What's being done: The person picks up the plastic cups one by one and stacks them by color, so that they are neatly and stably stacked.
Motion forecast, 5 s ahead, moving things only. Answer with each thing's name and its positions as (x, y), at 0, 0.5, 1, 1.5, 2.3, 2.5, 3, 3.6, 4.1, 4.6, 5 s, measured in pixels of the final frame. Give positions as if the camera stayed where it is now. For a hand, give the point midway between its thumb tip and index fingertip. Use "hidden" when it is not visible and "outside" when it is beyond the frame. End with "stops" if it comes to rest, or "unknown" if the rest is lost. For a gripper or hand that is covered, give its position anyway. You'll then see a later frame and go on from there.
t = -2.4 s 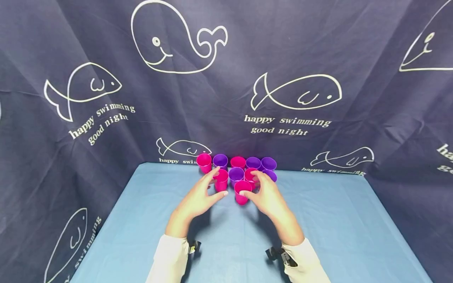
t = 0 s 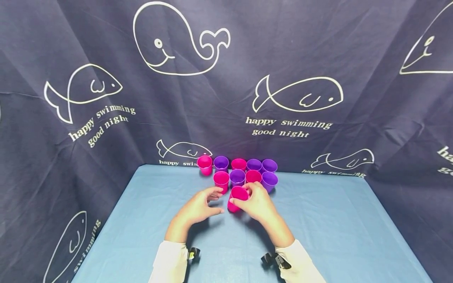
pink plastic cup: (237, 199) (231, 201) (229, 205) (227, 207) (222, 207) stops
left hand: (228, 202) (230, 204) (231, 207) (232, 210) (226, 211) stops
right hand: (241, 197) (240, 198) (236, 203) (233, 204) (245, 187) (249, 186) (253, 183) stops

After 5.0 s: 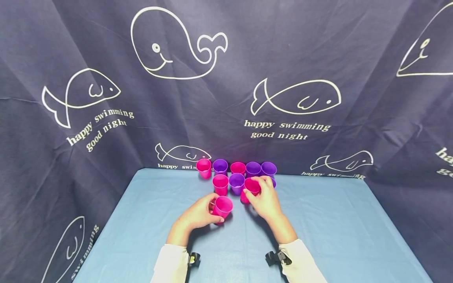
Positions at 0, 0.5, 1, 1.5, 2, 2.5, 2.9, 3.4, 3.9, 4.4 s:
pink plastic cup: (250, 189) (250, 192) (247, 193) (242, 195) (239, 197) (236, 201) (234, 202) (231, 204) (229, 206) (226, 207)
right hand: (252, 186) (251, 186) (250, 188) (249, 188) (248, 189) (244, 193) (241, 196) (239, 201) (235, 202) (234, 204)

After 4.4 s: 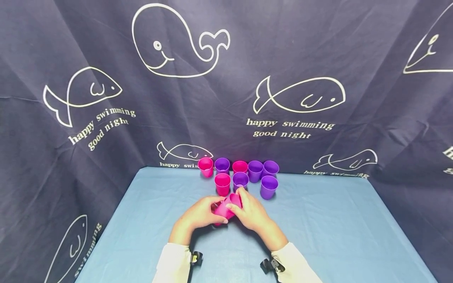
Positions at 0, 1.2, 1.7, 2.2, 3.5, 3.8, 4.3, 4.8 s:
pink plastic cup: (221, 214) (220, 213) (214, 211) (212, 211) stops
pink plastic cup: (229, 206) (226, 206) (215, 204) (213, 204) stops
left hand: (233, 215) (228, 213) (219, 211) (217, 212) stops
right hand: (236, 203) (233, 200) (233, 193) (230, 194) (226, 194) (227, 195) (228, 191) (231, 185)

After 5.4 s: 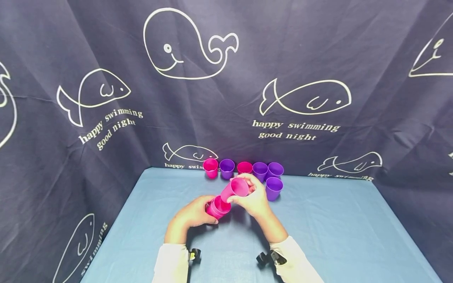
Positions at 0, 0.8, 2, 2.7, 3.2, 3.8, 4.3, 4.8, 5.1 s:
pink plastic cup: (235, 190) (230, 196) (225, 202) (223, 202) (222, 203) (221, 203) (218, 202) (213, 203) (212, 203)
right hand: (235, 189) (230, 195) (224, 201) (222, 203) (219, 204) (219, 203) (222, 198) (234, 185) (241, 177)

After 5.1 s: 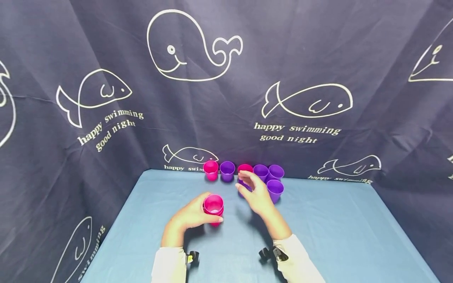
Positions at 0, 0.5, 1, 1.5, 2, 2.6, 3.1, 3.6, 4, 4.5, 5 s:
pink plastic cup: (213, 206) (213, 205) (213, 206) (214, 206) (214, 206) (215, 206) (216, 206) (218, 205) (221, 204) stops
pink plastic cup: (245, 168) (245, 168) (244, 170) (242, 169) (243, 168) (246, 164) (254, 163) (251, 163) (252, 171) (248, 181) (242, 186)
right hand: (242, 179) (245, 172) (245, 167) (244, 168) (246, 166) (251, 156) (254, 158) (258, 159) (255, 163) (247, 176) (239, 181)

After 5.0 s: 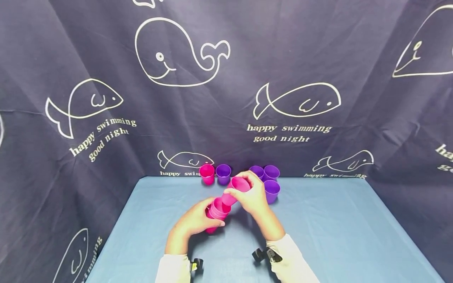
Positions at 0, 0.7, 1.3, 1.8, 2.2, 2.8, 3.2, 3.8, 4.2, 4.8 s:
pink plastic cup: (212, 225) (213, 225) (214, 224) (213, 223) (213, 222) (214, 223) (214, 223) (207, 222) (200, 220) (198, 220)
pink plastic cup: (216, 216) (217, 215) (217, 215) (216, 215) (216, 215) (216, 216) (216, 217) (206, 215) (199, 214) (197, 214)
pink plastic cup: (219, 208) (221, 209) (219, 210) (218, 210) (218, 210) (218, 211) (217, 211) (205, 210) (198, 209) (196, 209)
pink plastic cup: (236, 190) (230, 196) (227, 199) (224, 200) (223, 200) (222, 201) (219, 203) (205, 203) (197, 201) (195, 201)
left hand: (228, 216) (228, 215) (227, 213) (225, 213) (223, 213) (223, 213) (223, 212) (214, 209) (207, 208) (204, 208)
right hand: (235, 185) (228, 192) (223, 196) (221, 199) (218, 201) (217, 202) (215, 203) (217, 200) (216, 195) (216, 185)

